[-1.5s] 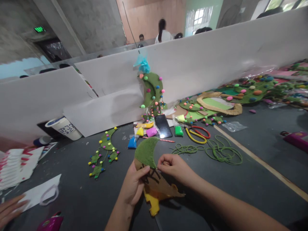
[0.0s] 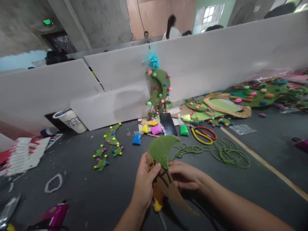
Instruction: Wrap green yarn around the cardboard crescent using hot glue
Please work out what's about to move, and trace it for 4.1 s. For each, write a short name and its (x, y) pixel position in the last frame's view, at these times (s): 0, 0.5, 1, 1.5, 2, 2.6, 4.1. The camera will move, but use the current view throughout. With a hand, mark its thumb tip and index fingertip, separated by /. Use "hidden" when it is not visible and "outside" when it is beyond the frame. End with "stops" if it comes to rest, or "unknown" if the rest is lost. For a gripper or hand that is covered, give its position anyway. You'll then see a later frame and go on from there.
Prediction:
cardboard crescent partly wrapped in green yarn: (161, 173) (163, 169) (156, 158) (155, 162) (156, 168) (157, 170) (155, 157)
green yarn strand: (190, 150) (192, 150) (192, 149) (192, 150) (192, 150) (192, 150) (205, 150)
left hand: (161, 163)/(156, 152) (160, 165)/(155, 149) (149, 159)/(152, 164) (148, 157)/(130, 144) (150, 160)/(139, 147) (151, 158)/(134, 142) (150, 158)/(151, 149)
right hand: (164, 174)/(157, 172) (166, 170)/(166, 171) (163, 161)/(166, 165) (161, 168)/(162, 171) (162, 166)/(164, 170) (163, 165)/(165, 169) (175, 148)/(173, 149)

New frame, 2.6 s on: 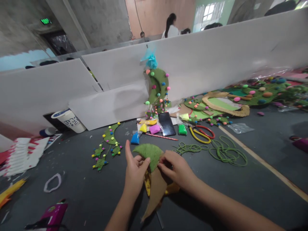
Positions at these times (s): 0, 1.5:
cardboard crescent partly wrapped in green yarn: (155, 169) (152, 156)
green yarn strand: (190, 149) (203, 149)
left hand: (149, 157)/(132, 141) (148, 157)/(149, 148)
right hand: (160, 164)/(162, 168) (173, 147)/(171, 148)

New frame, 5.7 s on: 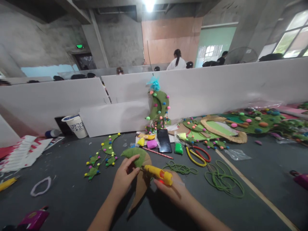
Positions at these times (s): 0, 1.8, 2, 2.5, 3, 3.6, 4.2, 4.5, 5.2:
cardboard crescent partly wrapped in green yarn: (143, 168) (144, 170) (136, 167) (139, 167) (151, 177) (151, 182) (152, 183) stops
yellow hot glue gun: (158, 175) (165, 168) (159, 180) (149, 218) (152, 219) stops
green yarn strand: (180, 169) (180, 169) (180, 169) (180, 169) (184, 166) (189, 165) stops
left hand: (139, 168)/(139, 157) (138, 168)/(139, 157) (131, 163)/(131, 154) (134, 164)/(133, 154) (147, 175)/(149, 163) (148, 180)/(150, 167) (148, 182)/(152, 168) (149, 183)/(152, 170) (148, 187)/(154, 173)
right hand: (155, 182)/(157, 185) (161, 171)/(164, 176) (156, 189)/(160, 187) (154, 200)/(150, 195) (158, 181)/(158, 184) (164, 176)/(161, 177) (163, 173)/(163, 175) (163, 174)/(163, 175) (162, 178)/(167, 179)

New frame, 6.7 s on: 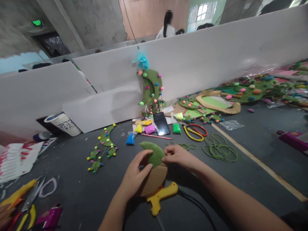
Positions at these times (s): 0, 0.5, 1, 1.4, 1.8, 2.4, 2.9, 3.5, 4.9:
cardboard crescent partly wrapped in green yarn: (157, 166) (155, 166) (154, 167) (154, 167) (150, 164) (135, 154) (134, 154) (138, 155) (137, 155)
yellow hot glue gun: (159, 196) (159, 196) (159, 196) (159, 196) (159, 196) (151, 194) (154, 176) (157, 160) (155, 162)
green yarn strand: (184, 147) (182, 147) (182, 147) (183, 147) (183, 148) (177, 148) stops
left hand: (151, 165)/(152, 153) (152, 167)/(155, 160) (150, 167)/(154, 160) (149, 168)/(153, 160) (145, 164)/(147, 156) (131, 155)/(131, 148) (129, 155)/(130, 148) (134, 157)/(135, 149) (134, 157)/(134, 149)
right hand: (163, 161)/(169, 160) (162, 164)/(168, 162) (161, 164)/(166, 163) (161, 164)/(167, 162) (159, 159)/(159, 155) (160, 196)/(158, 191) (157, 183)/(157, 175) (154, 164)/(158, 170) (154, 166)/(158, 170)

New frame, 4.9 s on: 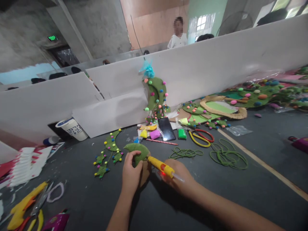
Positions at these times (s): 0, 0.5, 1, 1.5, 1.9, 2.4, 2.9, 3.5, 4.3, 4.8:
cardboard crescent partly wrapped in green yarn: (144, 160) (145, 160) (144, 161) (145, 161) (135, 158) (153, 166) (156, 168) stops
yellow hot glue gun: (162, 168) (164, 164) (163, 167) (169, 155) (157, 192) (162, 194) stops
left hand: (140, 162)/(140, 154) (140, 162)/(140, 154) (140, 162)/(140, 154) (140, 161)/(139, 153) (131, 159)/(130, 152) (147, 167)/(149, 158) (149, 169)/(152, 161) (150, 170)/(153, 161) (150, 171)/(154, 162) (154, 169)/(152, 164)
right hand: (161, 172)/(165, 176) (162, 169)/(164, 174) (161, 170)/(164, 176) (167, 158)/(169, 163) (166, 201)/(163, 193) (162, 173)/(160, 163) (165, 164)/(166, 165) (165, 162)/(166, 164) (166, 164)/(165, 167) (165, 167)/(165, 170)

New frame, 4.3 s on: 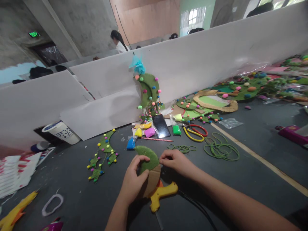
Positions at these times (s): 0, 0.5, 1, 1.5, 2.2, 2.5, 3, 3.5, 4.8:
cardboard crescent partly wrapped in green yarn: (153, 169) (151, 168) (150, 168) (151, 168) (147, 163) (146, 161) (148, 161) (150, 161) (152, 155)
left hand: (145, 171)/(148, 162) (149, 169)/(147, 164) (149, 169)/(147, 164) (147, 170)/(145, 164) (151, 171)/(144, 156) (147, 166)/(141, 153) (149, 167)/(145, 153) (147, 165)/(141, 155) (147, 167)/(147, 154)
right hand: (161, 162)/(160, 165) (160, 165)/(160, 168) (160, 167)/(159, 170) (159, 166)/(160, 170) (157, 167)/(156, 172) (155, 173)/(153, 174) (156, 171)/(155, 172) (157, 173)/(159, 176) (161, 164)/(158, 164)

